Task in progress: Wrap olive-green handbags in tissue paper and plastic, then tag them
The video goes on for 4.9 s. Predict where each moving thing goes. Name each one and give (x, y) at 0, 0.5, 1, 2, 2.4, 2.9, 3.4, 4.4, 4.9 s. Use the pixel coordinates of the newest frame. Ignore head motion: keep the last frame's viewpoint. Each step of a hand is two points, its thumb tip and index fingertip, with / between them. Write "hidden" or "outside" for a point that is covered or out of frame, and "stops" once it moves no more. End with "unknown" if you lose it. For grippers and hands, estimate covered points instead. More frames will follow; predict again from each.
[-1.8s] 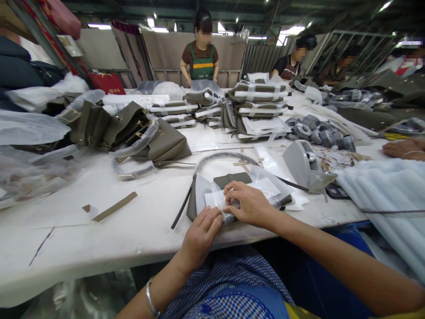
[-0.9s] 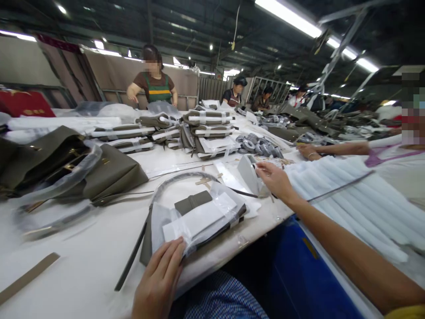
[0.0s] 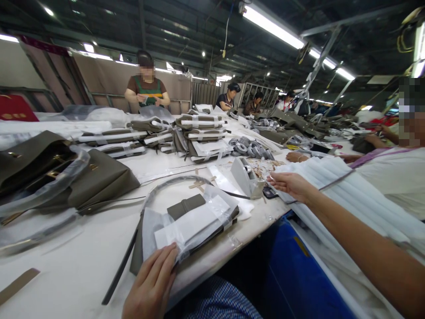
piece of clear tape: (268, 180) (265, 194) (276, 207) (181, 257) (178, 253) (173, 263) hidden hidden hidden
left hand: (171, 266)/(179, 249) (173, 266)/(178, 247) (173, 267)/(178, 248) (185, 271)/(172, 240) (179, 261)/(174, 239) (178, 262)/(171, 239) (178, 262)/(164, 237) stops
right hand: (268, 175)/(268, 178) (267, 193)/(267, 196) (283, 212)/(274, 211) (183, 263)/(193, 257) (184, 254)/(187, 252) (184, 262)/(183, 264) (179, 249)/(177, 252) (177, 246)/(173, 254) (170, 242)/(162, 246)

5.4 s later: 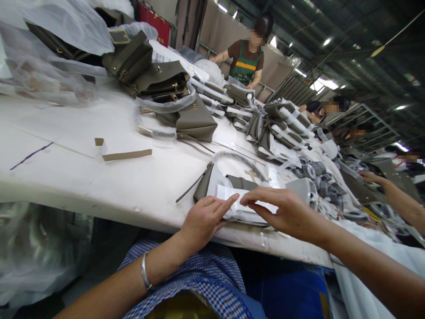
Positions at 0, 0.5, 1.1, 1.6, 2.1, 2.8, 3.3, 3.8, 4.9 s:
piece of clear tape: hidden hidden hidden (239, 214) (240, 214) (234, 208) (233, 199) (236, 202) (238, 210)
left hand: (227, 220)/(237, 195) (228, 220)/(237, 194) (226, 219)/(237, 195) (227, 220)/(237, 195) (226, 219)/(238, 195) (226, 217)/(238, 194) (226, 219)/(237, 196) (226, 218)/(233, 208) (230, 219)/(238, 204)
right hand: (252, 205)/(242, 204) (254, 206)/(248, 203) (268, 204)/(268, 192) (241, 217)/(241, 212) (242, 215)/(242, 213) (239, 210)/(232, 210) (233, 197)/(230, 200) (227, 195)/(232, 188) (336, 217)/(329, 219)

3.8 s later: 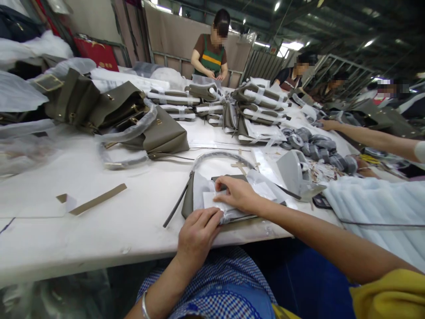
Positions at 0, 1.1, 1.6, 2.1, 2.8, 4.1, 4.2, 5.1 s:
piece of clear tape: hidden hidden hidden hidden (331, 211) (224, 219) (222, 219) (220, 221)
left hand: (219, 224)/(223, 212) (223, 225)/(225, 207) (224, 224)/(226, 207) (222, 223)/(226, 207) (221, 221)/(226, 204) (224, 226)/(221, 200) (224, 225)/(221, 200) (220, 236)/(219, 200)
right hand: (215, 199)/(218, 191) (329, 180)/(324, 184) unknown

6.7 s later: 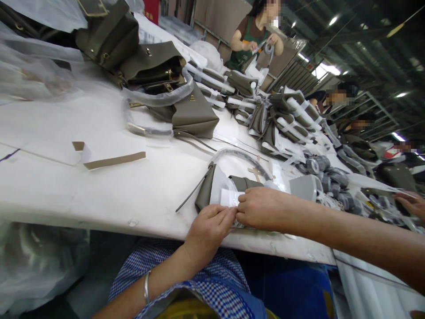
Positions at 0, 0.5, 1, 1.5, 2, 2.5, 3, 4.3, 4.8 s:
coiled strap in plastic wrap: hidden hidden hidden hidden hidden hidden hidden (410, 165) (330, 155)
piece of clear tape: (236, 213) (236, 212) (236, 213) (239, 209) (236, 207) (231, 205) (234, 209) hidden hidden
left hand: (234, 223)/(237, 211) (234, 226)/(237, 209) (233, 225)/(238, 208) (232, 227)/(239, 209) (231, 225)/(238, 216) (233, 225)/(239, 216) (234, 227)/(238, 220) unknown
right hand: (243, 217)/(247, 219) (247, 212)/(250, 215) (249, 210)/(244, 213) (247, 204)/(245, 203) (233, 201)/(228, 192) (228, 191)/(227, 174) (229, 207)/(223, 171) (339, 190)/(334, 172) (320, 158)/(322, 159)

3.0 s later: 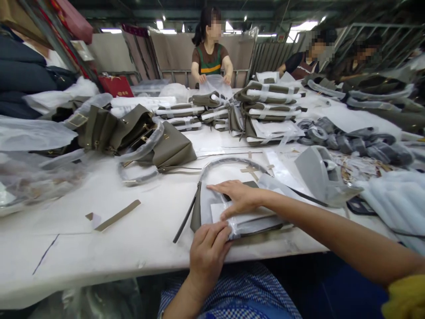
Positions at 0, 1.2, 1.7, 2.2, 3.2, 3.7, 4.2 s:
olive-green handbag wrapped in tissue and plastic: (240, 207) hidden hidden (247, 166) (252, 179) hidden hidden
coiled strap in plastic wrap: hidden (383, 99) (322, 117) (328, 109) (298, 130) hidden hidden
right hand: (222, 219)/(209, 186) (316, 160)/(307, 142) (315, 125)/(319, 123) (323, 112)/(320, 119) (245, 154)/(239, 157) unknown

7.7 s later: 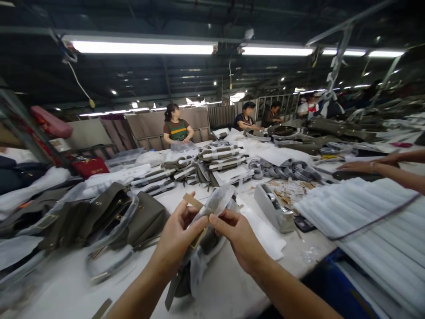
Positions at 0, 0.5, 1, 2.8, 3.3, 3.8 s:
olive-green handbag wrapped in tissue and plastic: (206, 244) (206, 243) (215, 222) hidden hidden (219, 231)
coiled strap in plastic wrap: (211, 222) (215, 217) (217, 207) hidden hidden (208, 209)
tan paper strip: (198, 206) (211, 213) (212, 214) hidden hidden (204, 218)
piece of clear tape: hidden hidden hidden (286, 203) (292, 210) (275, 215)
left hand: (209, 213)/(196, 194) (214, 219)/(212, 208) (211, 222)/(216, 209) unknown
right hand: (213, 216)/(211, 219) (218, 223)/(216, 222) (216, 216)/(213, 214) (282, 201)/(282, 204) (293, 208)/(289, 209) (278, 215)/(273, 216)

